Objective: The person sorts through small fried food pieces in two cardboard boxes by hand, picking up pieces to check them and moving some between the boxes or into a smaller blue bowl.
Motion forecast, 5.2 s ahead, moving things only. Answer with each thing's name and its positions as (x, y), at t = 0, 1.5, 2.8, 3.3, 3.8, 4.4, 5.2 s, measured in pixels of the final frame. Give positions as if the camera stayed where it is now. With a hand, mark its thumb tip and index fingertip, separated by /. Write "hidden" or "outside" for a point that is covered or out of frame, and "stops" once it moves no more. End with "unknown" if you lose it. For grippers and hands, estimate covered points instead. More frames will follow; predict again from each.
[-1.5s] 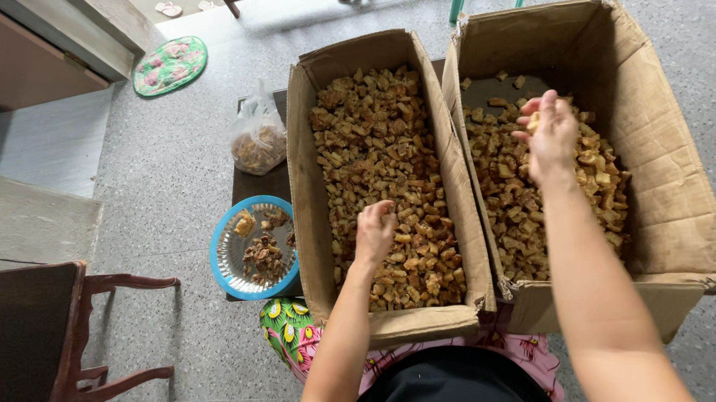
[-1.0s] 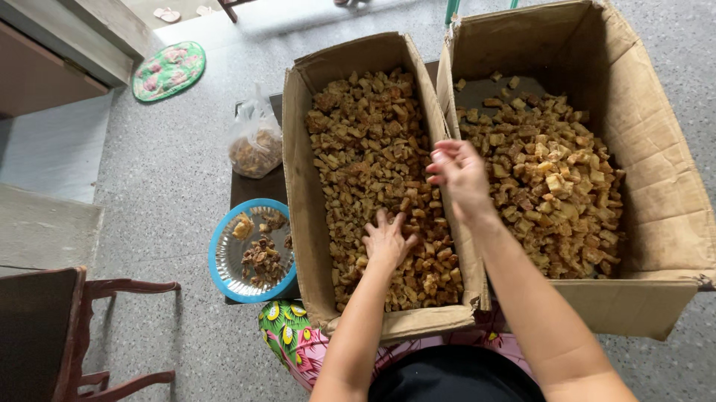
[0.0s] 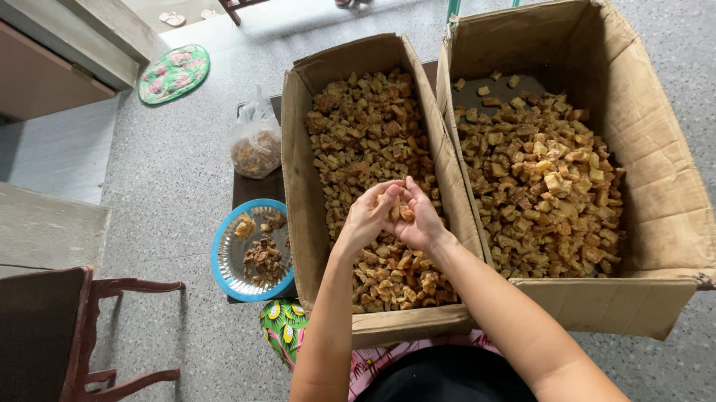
handful of fried food pieces: (402, 208) (431, 183) (385, 201) stops
left hand: (396, 187)/(400, 181) (366, 180)/(364, 161) (347, 204)/(354, 192) (379, 206)/(376, 195) (385, 210)/(371, 192) (381, 211)/(371, 191) (367, 210)/(360, 197)
right hand: (412, 179)/(390, 188) (450, 151)/(428, 154) (392, 199)/(379, 187) (389, 197)/(381, 185) (392, 195)/(383, 182) (388, 202)/(382, 189) (395, 202)/(385, 184)

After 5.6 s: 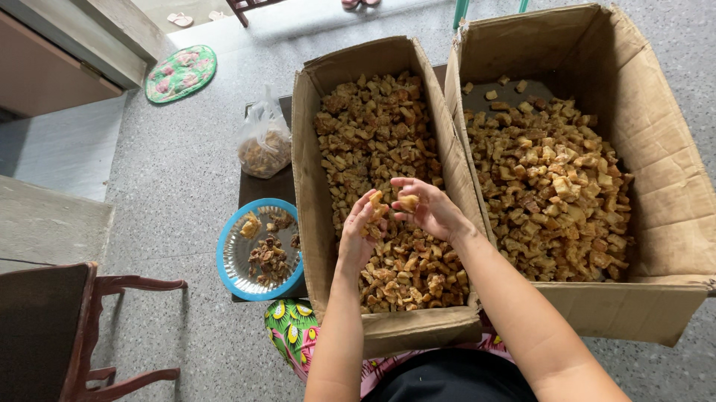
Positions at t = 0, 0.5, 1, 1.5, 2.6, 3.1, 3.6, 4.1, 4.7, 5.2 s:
handful of fried food pieces: (408, 203) (394, 207) (412, 212) (403, 204) (540, 139) hidden hidden hidden hidden hidden
clump of fried food pieces: hidden hidden hidden (369, 217) (369, 211) (380, 203) (385, 206) (381, 214) (383, 207) (383, 207)
left hand: (367, 205)/(373, 194) (373, 207)/(382, 199) (383, 211)/(383, 190) (384, 211)/(378, 194) (355, 204)/(369, 189) (364, 206)/(378, 200) (363, 202)/(374, 198) (365, 201)/(381, 208) (363, 201)/(377, 199) (367, 201)/(376, 199)
right hand: (407, 189)/(394, 182) (390, 201)/(381, 200) (396, 192)/(388, 196) (403, 195)/(391, 190) (546, 107)/(554, 105) (380, 211)/(379, 194) (394, 206)/(388, 194) (390, 214)/(382, 208) (392, 205)/(389, 196) (401, 196)/(389, 193)

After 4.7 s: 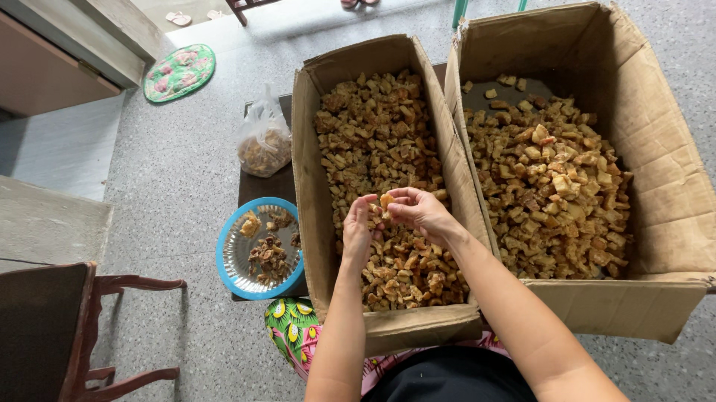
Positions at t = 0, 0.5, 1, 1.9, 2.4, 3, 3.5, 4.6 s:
clump of fried food pieces: (383, 207) (382, 206) (400, 209) (396, 216) (398, 213) (412, 201) (571, 122) hidden
left hand: (362, 200)/(376, 199) (366, 201)/(375, 198) (343, 198)/(370, 190) (375, 205)/(370, 191) (362, 202)/(363, 193) (348, 201)/(352, 194) (326, 205)/(334, 202) (339, 200)/(344, 198)
right hand: (391, 204)/(388, 195) (400, 195)/(388, 192) (414, 178)/(395, 194) (393, 197)/(379, 200) (408, 181)/(382, 196) (414, 174)/(399, 187) (621, 87)/(611, 105) (396, 220)/(402, 190)

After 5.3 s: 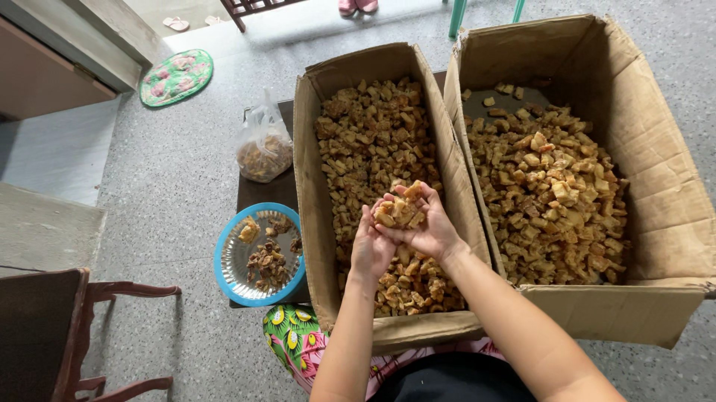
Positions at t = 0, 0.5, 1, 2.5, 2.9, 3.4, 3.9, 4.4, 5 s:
handful of fried food pieces: (401, 209) (403, 211) (395, 225) (421, 201) (416, 200) (417, 200) (554, 128) hidden hidden
left hand: (361, 206)/(388, 198) (361, 208)/(371, 199) (372, 205)/(382, 199) (357, 202)/(354, 189) (364, 214)/(358, 203) (376, 217)/(373, 204) (394, 224)/(390, 208) (432, 274)/(425, 240) (366, 221)/(362, 214)
right hand: (423, 182)/(396, 187) (427, 187)/(402, 186) (397, 209)/(381, 215) (437, 181)/(418, 174) (435, 180)/(414, 170) (438, 180)/(417, 170) (570, 99)/(560, 102) (466, 145)/(476, 121) (418, 239)/(417, 232)

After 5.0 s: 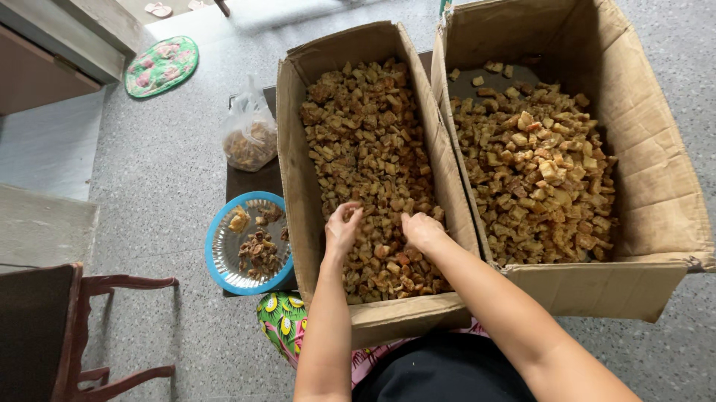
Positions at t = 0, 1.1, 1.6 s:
left hand: (359, 210)/(355, 203) (363, 189)/(365, 177) (392, 212)/(387, 202)
right hand: (411, 227)/(410, 220) (405, 182)/(381, 183) (397, 189)/(391, 199)

